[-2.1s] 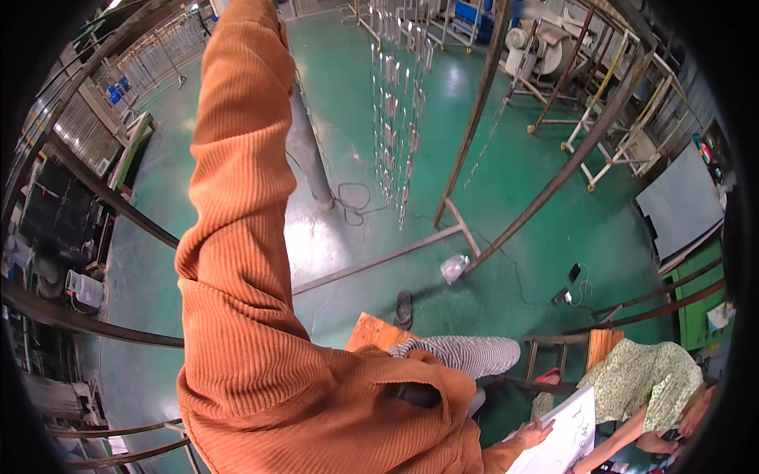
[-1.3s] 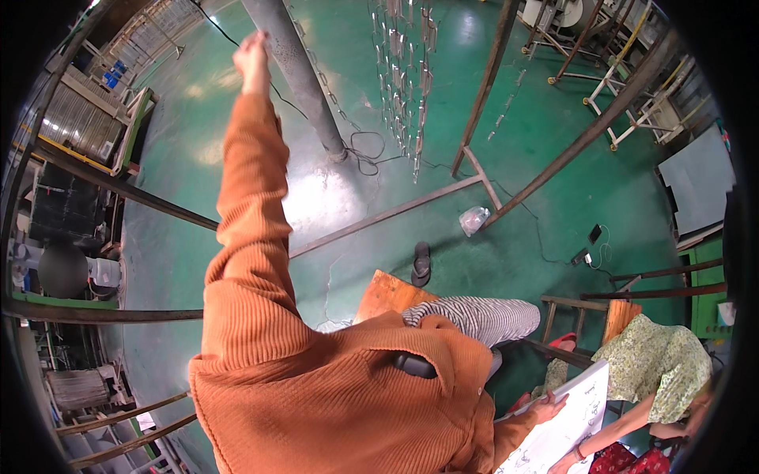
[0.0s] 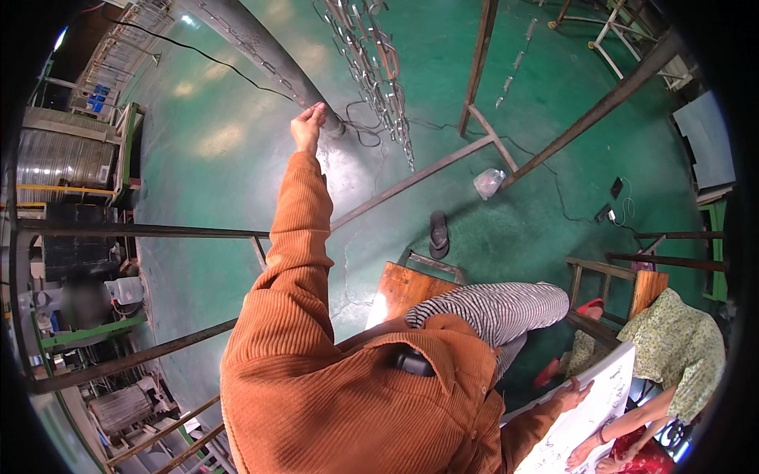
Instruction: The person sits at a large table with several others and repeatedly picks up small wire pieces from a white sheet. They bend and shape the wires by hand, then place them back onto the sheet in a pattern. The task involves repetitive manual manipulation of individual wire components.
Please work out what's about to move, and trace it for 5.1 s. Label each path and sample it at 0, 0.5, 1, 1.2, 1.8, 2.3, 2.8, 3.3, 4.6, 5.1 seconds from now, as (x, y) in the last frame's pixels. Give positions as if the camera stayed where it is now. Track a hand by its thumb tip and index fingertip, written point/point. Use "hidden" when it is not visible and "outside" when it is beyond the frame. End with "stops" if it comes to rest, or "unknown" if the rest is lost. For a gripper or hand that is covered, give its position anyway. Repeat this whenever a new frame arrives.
small bunch of wire hooks: hidden hidden hidden hidden (520, 363) (476, 422) (440, 433) (463, 425) (367, 458) (367, 458)
left hand: (321, 105)/(321, 103) (319, 110)/(316, 106) (337, 145)/(335, 143) (375, 194)/(374, 196) (516, 353)/(518, 358) (473, 418)/(475, 414) (440, 428)/(435, 418) (462, 423)/(466, 415) (536, 452)/(531, 452) unknown
right hand: (573, 386)/(572, 379) (573, 384)/(573, 377) (570, 379)/(574, 377) (559, 372)/(566, 367) (519, 371)/(524, 374) (474, 429)/(473, 431) (441, 440)/(439, 440) (464, 432)/(462, 429) (361, 464)/(364, 460) (364, 464)/(367, 460)

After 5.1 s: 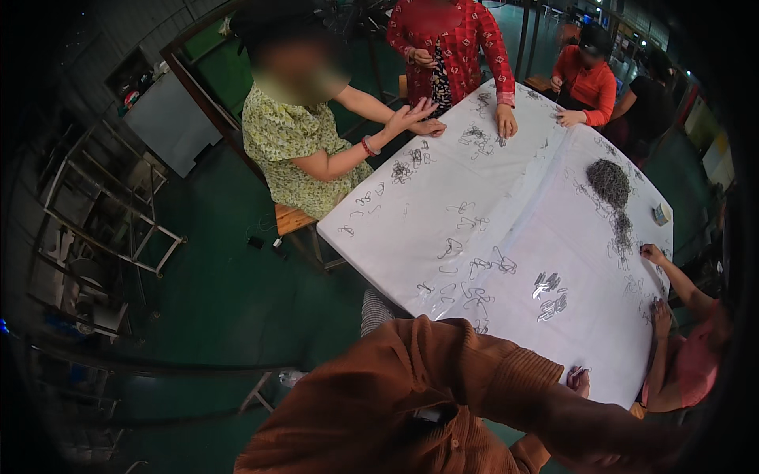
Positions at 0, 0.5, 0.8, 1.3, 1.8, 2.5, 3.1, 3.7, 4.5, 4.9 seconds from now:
small bunch of wire hooks: (578, 372) (578, 373) (577, 368) (575, 372) (580, 346) (469, 321) (465, 326) (473, 338) (557, 357) (579, 391)
right hand: (585, 371)/(581, 369) (584, 374)/(580, 372) (585, 371)/(580, 369) (585, 372)/(579, 370) (580, 344)/(577, 347) (470, 324)/(474, 323) (469, 328)/(473, 324) (478, 337)/(480, 336) (563, 355)/(561, 357) (580, 397)/(579, 392)

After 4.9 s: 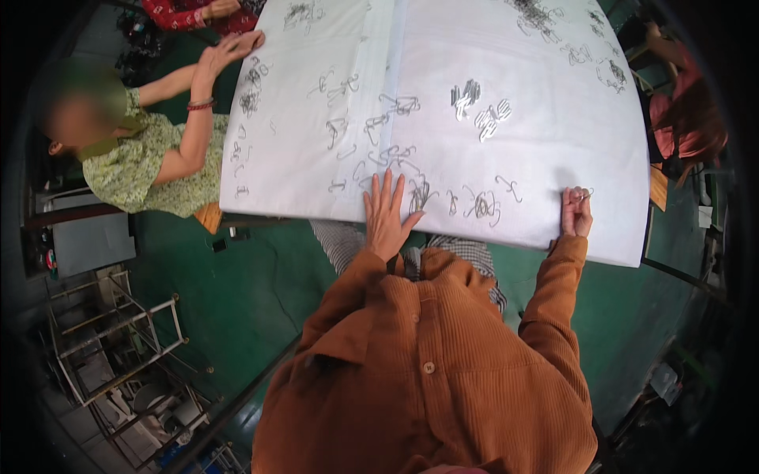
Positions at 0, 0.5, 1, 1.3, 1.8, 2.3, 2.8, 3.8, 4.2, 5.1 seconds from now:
small bunch of wire hooks: (582, 193) (581, 191) (582, 192) (583, 191) (583, 190) (581, 192) (576, 195) (576, 191) (408, 184) hidden
shiny metal clip: hidden hidden hidden hidden hidden hidden (482, 103) (365, 178) (393, 180) (365, 198)
left hand: (420, 213)/(401, 176) (393, 152)/(372, 122) (414, 207)/(407, 181) (392, 156)/(389, 139) (412, 229)/(400, 194) (485, 118)/(465, 78) (472, 115)/(482, 108) (369, 186)/(367, 179) (393, 187)/(392, 171) (367, 202)/(364, 191)
right hand: (587, 200)/(583, 195) (586, 198)/(583, 193) (589, 198)/(586, 193) (591, 195)/(587, 192) (590, 195)/(587, 190) (584, 199)/(581, 194) (583, 199)/(580, 195) (581, 194)/(580, 192) (414, 187)/(420, 185) (403, 191)/(404, 181)

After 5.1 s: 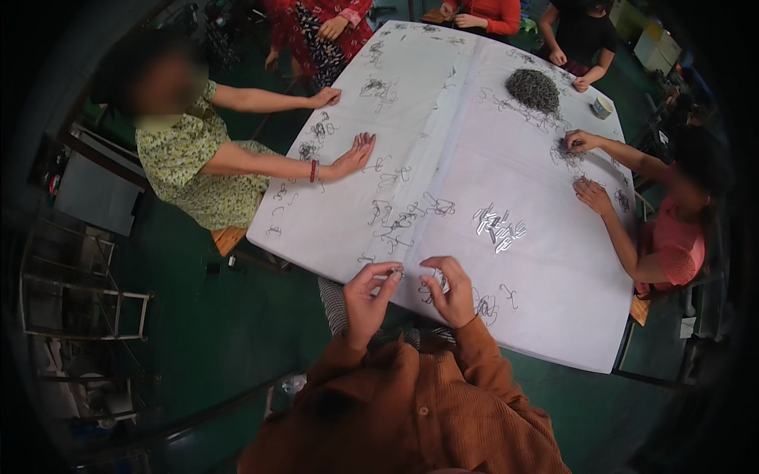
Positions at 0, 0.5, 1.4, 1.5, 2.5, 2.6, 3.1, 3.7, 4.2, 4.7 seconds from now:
shiny metal clip: (395, 273) (341, 265) (341, 279) (342, 278) (319, 286) (314, 287) (279, 299) (334, 285) (348, 290) (346, 289)
left hand: (395, 276)/(396, 266) (341, 272)/(338, 261) (341, 282)/(338, 271) (342, 282)/(340, 272) (320, 290)/(316, 281) (315, 290)/(310, 282) (282, 303)/(278, 295) (327, 292)/(324, 282) (343, 296)/(341, 285) (342, 296)/(341, 284)
right hand: (426, 276)/(430, 267) (455, 286)/(456, 278) (438, 223)/(434, 207) (441, 220)/(436, 203) (390, 186)/(392, 183) (376, 187)/(377, 184) (299, 220)/(297, 214) (454, 220)/(445, 207) (401, 217)/(397, 212) (437, 197)/(432, 196)

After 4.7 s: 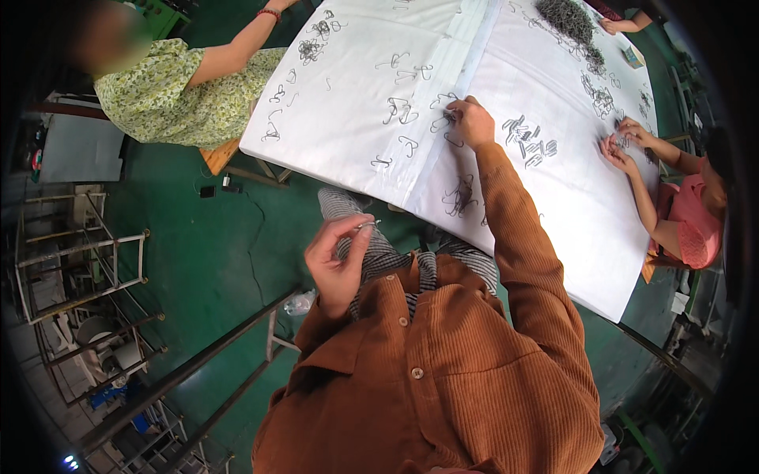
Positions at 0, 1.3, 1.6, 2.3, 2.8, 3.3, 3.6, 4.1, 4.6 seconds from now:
shiny metal clip: (368, 223) (372, 211) (379, 209) (430, 224) (451, 226) (469, 249) (499, 275) (491, 278) (430, 249)
left hand: (363, 230)/(362, 217) (371, 216)/(371, 204) (379, 213)/(381, 203) (424, 226)/(428, 214) (438, 236)/(446, 223) (449, 256)/(462, 234) (481, 173)/(490, 165) (498, 145)/(502, 141) (425, 238)/(430, 231)
right hand: (456, 112)/(451, 110) (524, 67)/(521, 64) unknown

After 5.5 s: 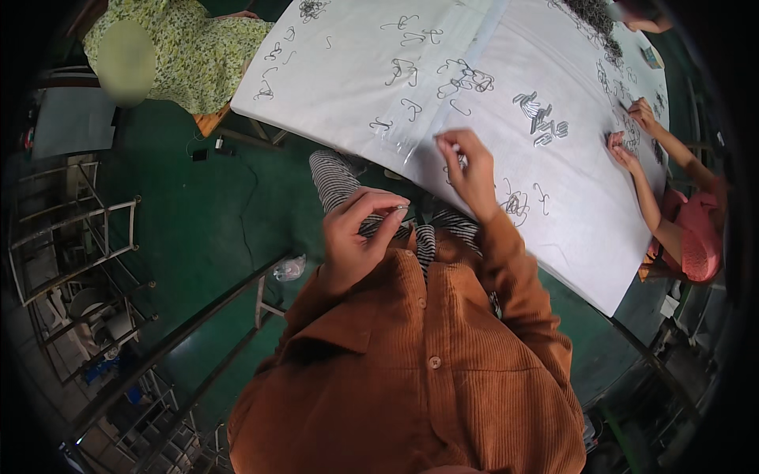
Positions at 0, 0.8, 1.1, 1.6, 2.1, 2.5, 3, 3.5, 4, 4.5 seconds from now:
shiny metal clip: (402, 207) (403, 198) (411, 196) (412, 196) (421, 200) (421, 194) (413, 196) hidden hidden hidden
left hand: (396, 210)/(400, 203) (399, 202)/(400, 194) (400, 199)/(401, 190) (403, 206)/(405, 189) (403, 130)/(411, 122) (407, 114)/(407, 111) (287, 82)/(285, 80) (326, 82)/(324, 82) (501, 102)/(507, 98) (505, 98)/(510, 97)
right hand: (441, 147)/(440, 140) (434, 135)/(432, 130) (419, 202)/(422, 196) (421, 202)/(426, 200) (426, 203)/(426, 201) (427, 198)/(429, 196) (423, 200)/(425, 199) (425, 204)/(427, 201) (419, 206)/(425, 203) (430, 208)/(436, 205)

